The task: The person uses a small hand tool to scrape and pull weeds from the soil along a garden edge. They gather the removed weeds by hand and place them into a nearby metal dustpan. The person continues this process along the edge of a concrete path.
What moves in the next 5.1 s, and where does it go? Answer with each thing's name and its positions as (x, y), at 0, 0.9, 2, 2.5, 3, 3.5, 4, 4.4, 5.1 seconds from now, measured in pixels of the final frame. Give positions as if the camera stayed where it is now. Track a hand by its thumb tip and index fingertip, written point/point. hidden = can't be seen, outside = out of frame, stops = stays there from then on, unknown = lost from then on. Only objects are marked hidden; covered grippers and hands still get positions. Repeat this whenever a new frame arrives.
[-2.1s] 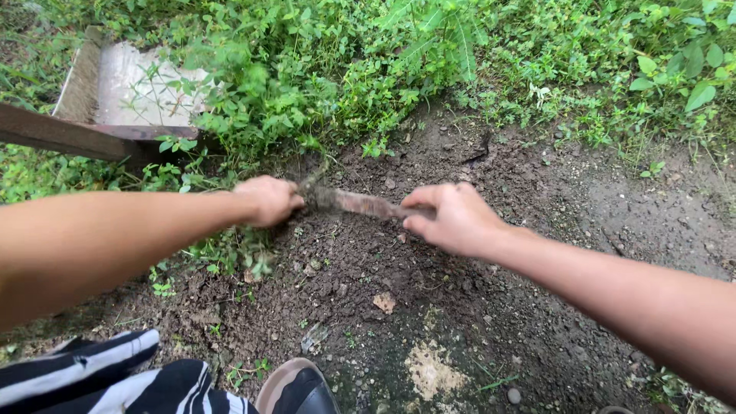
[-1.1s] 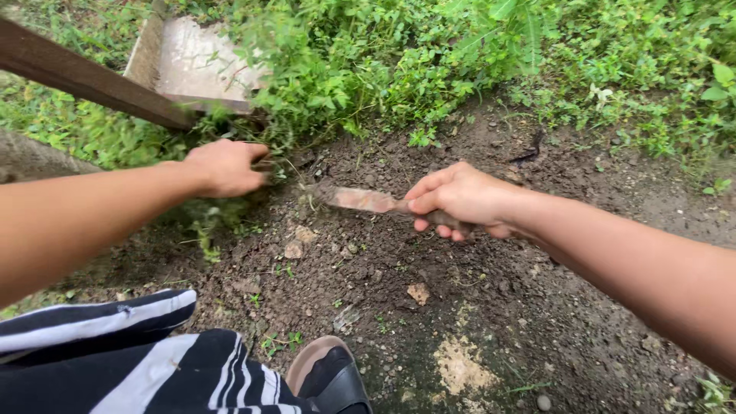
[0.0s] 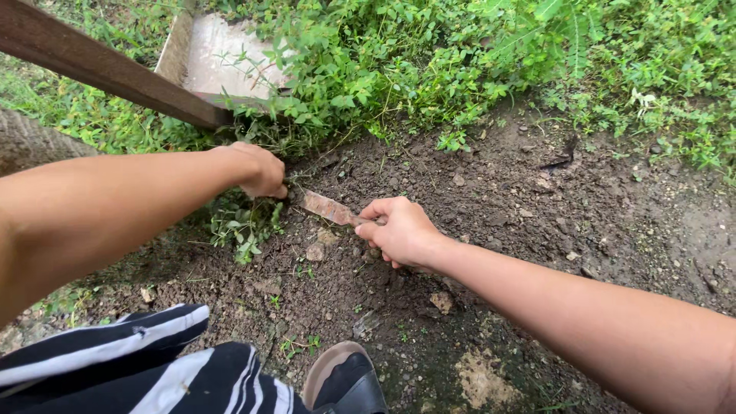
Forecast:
rusty flat-bladed hand tool: (351, 219) (419, 204) (349, 237) (394, 155) (451, 195) (496, 182) (507, 230) outside outside
bunch of leafy weeds with roots: (244, 216) (275, 189) (253, 228) (281, 162) (333, 125) (313, 183) (276, 214) (469, 155) outside
left hand: (288, 196)/(267, 184) (311, 162)/(282, 164) (287, 212)/(262, 210) (307, 124)/(281, 142) (354, 79)/(338, 109) (328, 170)/(295, 168) (292, 218)/(273, 205) (487, 160)/(469, 137) outside
right hand: (360, 233)/(359, 226) (439, 214)/(433, 215) (360, 241)/(352, 242) (418, 168)/(411, 147) (471, 210)/(465, 192) (513, 200)/(515, 185) (531, 247)/(528, 229) outside outside

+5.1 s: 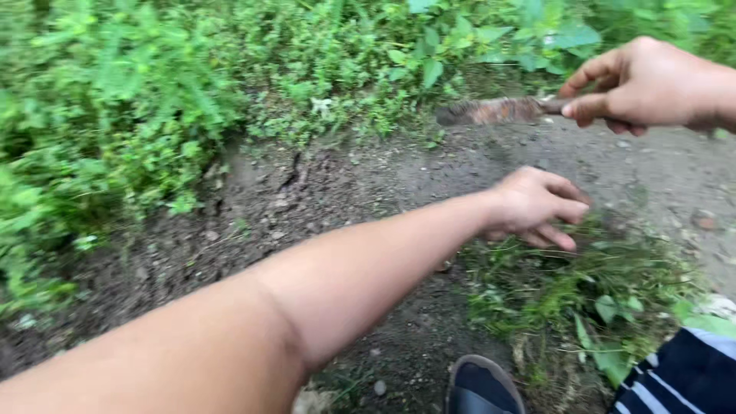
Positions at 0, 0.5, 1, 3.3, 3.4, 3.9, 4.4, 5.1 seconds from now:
rusty flat-bladed hand tool: (538, 108) (354, 160) (306, 208) (639, 179) (664, 188) (692, 194) (681, 134) (552, 173)
metal dustpan with wooden handle: outside outside outside (524, 187) (524, 191) (487, 144) (469, 170) (469, 169)
left hand: (584, 210)/(590, 208) (46, 222)/(53, 249) outside outside outside (523, 235)/(509, 192) (473, 259)/(476, 231) (474, 243)/(468, 232)
right hand: (572, 112)/(572, 100) (383, 163)/(380, 148) (322, 214)/(320, 196) (652, 187)/(646, 185) (683, 193)/(678, 192) (724, 193)/(714, 179) (708, 150)/(703, 140) (577, 177)/(565, 168)

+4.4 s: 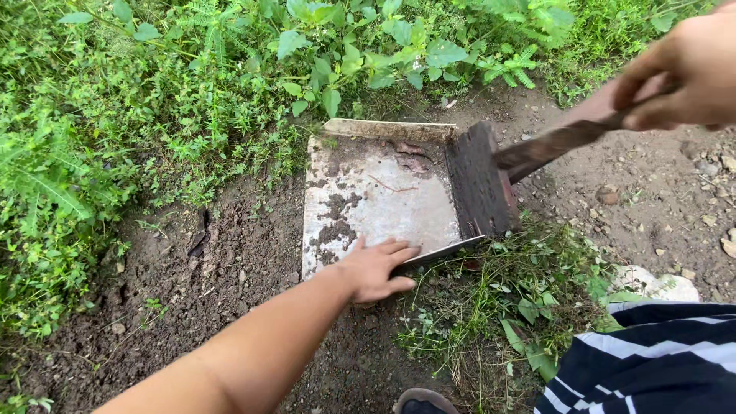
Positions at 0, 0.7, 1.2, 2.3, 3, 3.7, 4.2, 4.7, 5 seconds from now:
rusty flat-bladed hand tool: (592, 129) (472, 187) (490, 171) (662, 239) (680, 207) (488, 188) (536, 208) (542, 218) (547, 187)
metal dustpan with wooden handle: (391, 193) (393, 191) (391, 190) (397, 197) (397, 197) (397, 197) (397, 218) (431, 237) (431, 237)
large tangled heap of weeds and leaves: (500, 297) (500, 297) (500, 297) (576, 307) (570, 279) (433, 198) (462, 223) (468, 211) (473, 216)
left hand: (414, 284)/(418, 249) (413, 266)/(410, 250) (416, 263)/(400, 234) (558, 263)/(480, 243) (599, 223)/(530, 214) (451, 252)/(406, 191) (478, 298)/(466, 249) (433, 249)/(447, 216) (452, 279)/(441, 208)
right hand: (618, 145)/(616, 132) (495, 191)/(486, 179) (516, 175)/(512, 160) (689, 251)/(675, 240) outside/(706, 186) (511, 198)/(495, 180) (567, 211)/(550, 203) (565, 227)/(546, 211) (582, 195)/(564, 175)

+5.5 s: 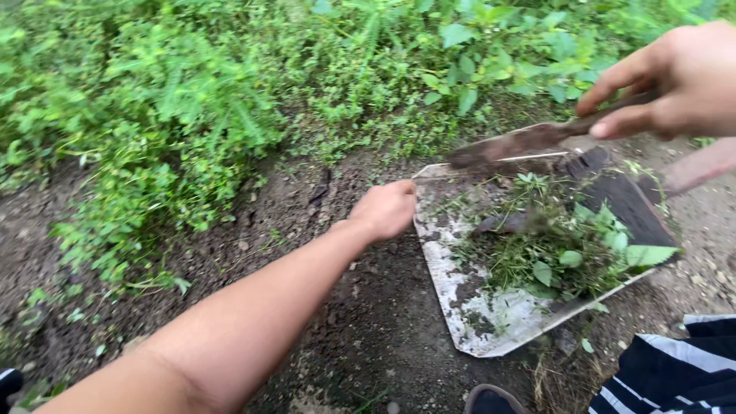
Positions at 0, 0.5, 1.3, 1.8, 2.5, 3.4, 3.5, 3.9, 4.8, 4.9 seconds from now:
rusty flat-bladed hand tool: (558, 132) (309, 237) (208, 307) (129, 357) (201, 294) (144, 279) (139, 277) (141, 270) (181, 254) (168, 250)
small handful of weed sprigs: hidden hidden (43, 315) (23, 315) (69, 293) (91, 293) (92, 295) (79, 292) (53, 287) outside
left hand: (408, 198)/(412, 196) (204, 293)/(197, 274) (116, 372)/(99, 324) (42, 327)/(63, 333) (96, 295)/(96, 295) (116, 302)/(121, 292) (119, 299)/(118, 289) (126, 300)/(132, 287) (79, 291)/(78, 285) (11, 315)/(13, 317)
right hand: (611, 141)/(598, 117) (320, 235)/(322, 230) (225, 300)/(230, 299) (137, 368)/(142, 354) (216, 295)/(221, 290) (155, 270)/(158, 268) (151, 264)/(151, 262) (154, 255)/(156, 261) (190, 247)/(198, 252) (179, 238)/(186, 247)

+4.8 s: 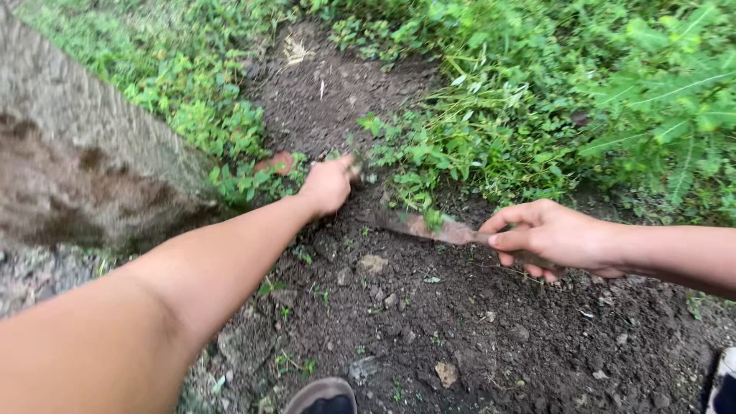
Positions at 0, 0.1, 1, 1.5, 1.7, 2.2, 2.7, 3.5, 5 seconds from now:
rusty flat-bladed hand tool: (471, 236) (468, 224) (429, 216) (444, 211) (432, 213) (406, 215) (386, 208) (379, 201) (425, 203)
small handful of weed sprigs: (348, 159) (301, 149) (333, 171) (351, 183) (369, 192) (246, 188) (246, 181) (249, 169) (303, 181)
left hand: (351, 170)/(350, 162) (311, 152)/(306, 152) (342, 182)/(335, 176) (348, 187)/(339, 182) (375, 196)/(364, 198) (304, 183)/(295, 163) (289, 180)/(287, 179) (289, 186)/(279, 160) (309, 178)/(303, 181)
right hand: (490, 242)/(482, 245) (492, 228)/(481, 234) (440, 225)/(439, 224) (459, 221)/(452, 216) (448, 222)/(440, 220) (422, 220)/(417, 220) (397, 221)/(396, 211) (394, 209)/(391, 208) (448, 213)/(442, 197)

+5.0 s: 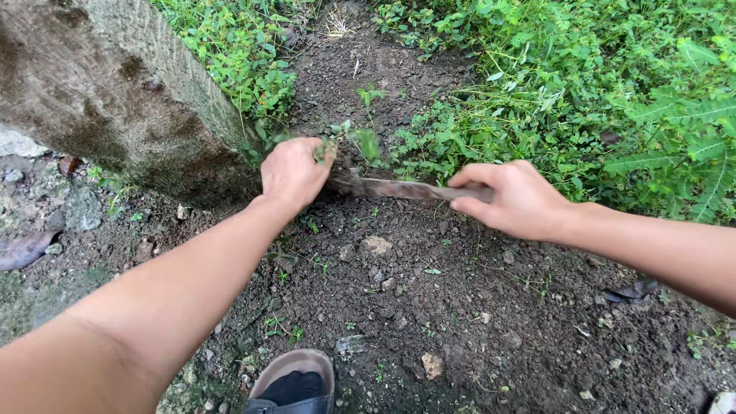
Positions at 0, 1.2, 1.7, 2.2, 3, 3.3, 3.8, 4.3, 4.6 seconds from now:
rusty flat-bladed hand tool: (437, 192) (435, 202) (455, 196) (469, 199) (422, 209) (376, 212) (458, 197) (401, 206) (454, 204)
small handful of weed sprigs: (324, 152) hidden (361, 194) (345, 194) (323, 193) (331, 199) (346, 210) (268, 205) (271, 208)
left hand: (330, 152)/(323, 156) (351, 171)/(349, 161) (374, 217)/(366, 202) (366, 176)/(372, 163) (319, 198)/(307, 187) (309, 192)/(299, 195) (361, 224)/(336, 214) (305, 240)/(287, 197) (304, 241)/(284, 200)
right hand: (458, 205)/(455, 190) (444, 209)/(449, 213) (477, 209)/(475, 202) (486, 209)/(486, 211) (447, 211)/(439, 215) (388, 221)/(391, 222) (478, 197)/(471, 205) (418, 218)/(418, 212) (470, 199)/(469, 207)

